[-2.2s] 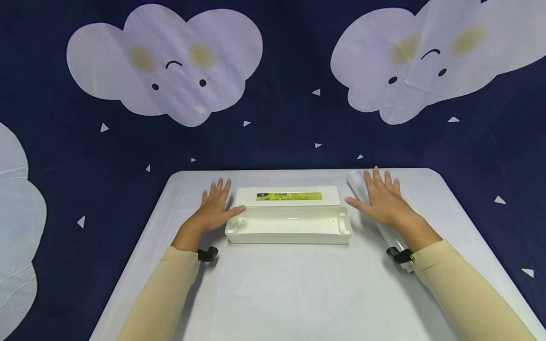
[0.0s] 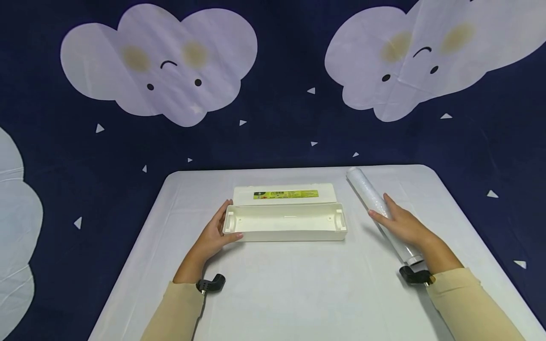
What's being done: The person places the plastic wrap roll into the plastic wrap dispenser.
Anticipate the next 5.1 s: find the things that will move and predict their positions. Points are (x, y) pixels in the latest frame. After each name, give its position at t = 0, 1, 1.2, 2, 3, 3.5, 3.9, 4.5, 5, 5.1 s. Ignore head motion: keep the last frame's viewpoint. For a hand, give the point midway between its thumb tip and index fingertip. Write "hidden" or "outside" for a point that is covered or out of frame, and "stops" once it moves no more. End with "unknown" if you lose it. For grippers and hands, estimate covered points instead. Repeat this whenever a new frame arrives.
clear plastic wrap roll: (381, 211) (381, 211) (381, 211) (382, 212) (381, 212) (382, 206) (382, 203) (377, 196) stops
right hand: (380, 203) (382, 206) (381, 206) (382, 207) (382, 205) (383, 199) (383, 195) (377, 188) stops

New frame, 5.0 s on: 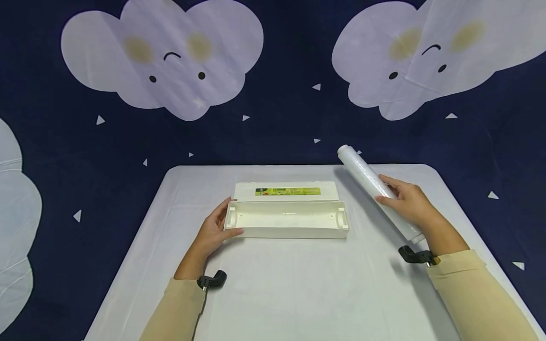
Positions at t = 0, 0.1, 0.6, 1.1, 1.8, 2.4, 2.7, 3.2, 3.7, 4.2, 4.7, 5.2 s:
clear plastic wrap roll: (381, 193) (380, 193) (377, 194) (373, 192) (360, 193) (353, 193) (349, 193) (344, 193) (335, 195) (328, 197) (322, 198) (315, 199)
right hand: (379, 186) (379, 186) (375, 186) (373, 186) (361, 187) (353, 187) (349, 188) (344, 189) (336, 192) (328, 195) (322, 196) (316, 198)

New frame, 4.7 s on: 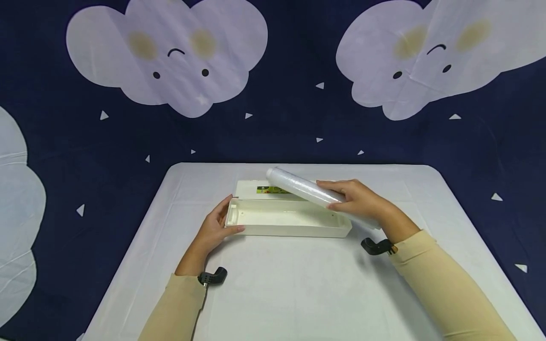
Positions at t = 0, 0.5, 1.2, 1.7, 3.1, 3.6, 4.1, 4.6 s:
clear plastic wrap roll: (323, 197) (317, 198) (310, 203) (304, 205) (291, 211) stops
right hand: (324, 195) (317, 197) (311, 202) (305, 206) (297, 212) (295, 214) (293, 214) (290, 215)

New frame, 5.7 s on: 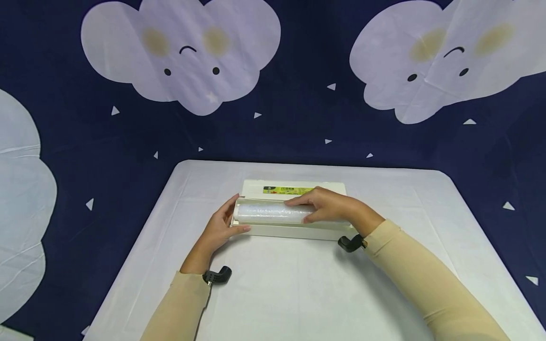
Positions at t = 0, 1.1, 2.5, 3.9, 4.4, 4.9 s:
right hand: (296, 214) (297, 218) (298, 218) (322, 218) (332, 215) (341, 212)

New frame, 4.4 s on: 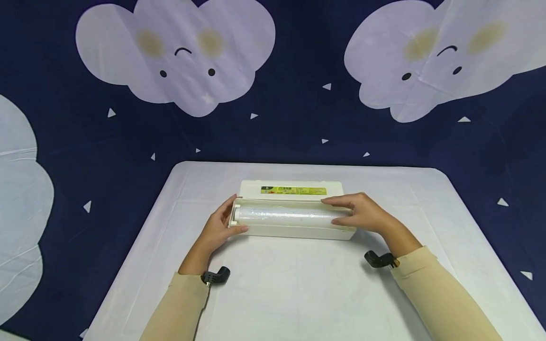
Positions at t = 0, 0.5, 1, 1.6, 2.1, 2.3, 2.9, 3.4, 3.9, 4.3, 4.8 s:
left hand: (242, 211) (242, 211) (242, 212) (242, 212) (243, 211) (242, 211) (242, 211) (227, 199) (227, 180) (236, 173) (247, 183)
right hand: (329, 214) (338, 211) (346, 213) stops

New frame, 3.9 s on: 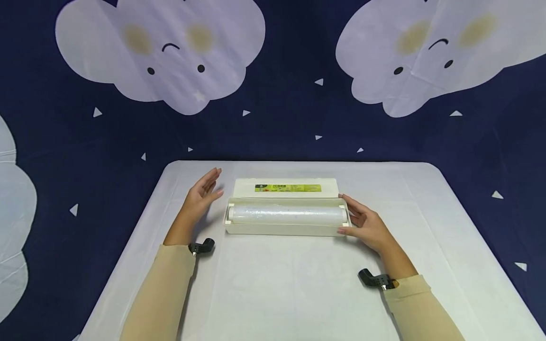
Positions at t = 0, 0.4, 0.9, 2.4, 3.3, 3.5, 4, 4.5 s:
white dispenser lid with yellow-green label: (287, 188) (287, 188) (287, 188) (285, 188) (283, 184) (281, 180) (279, 174) (282, 172)
left hand: (219, 179) (229, 172) (241, 182) (247, 190) (242, 187) (241, 185) (239, 182) (238, 180)

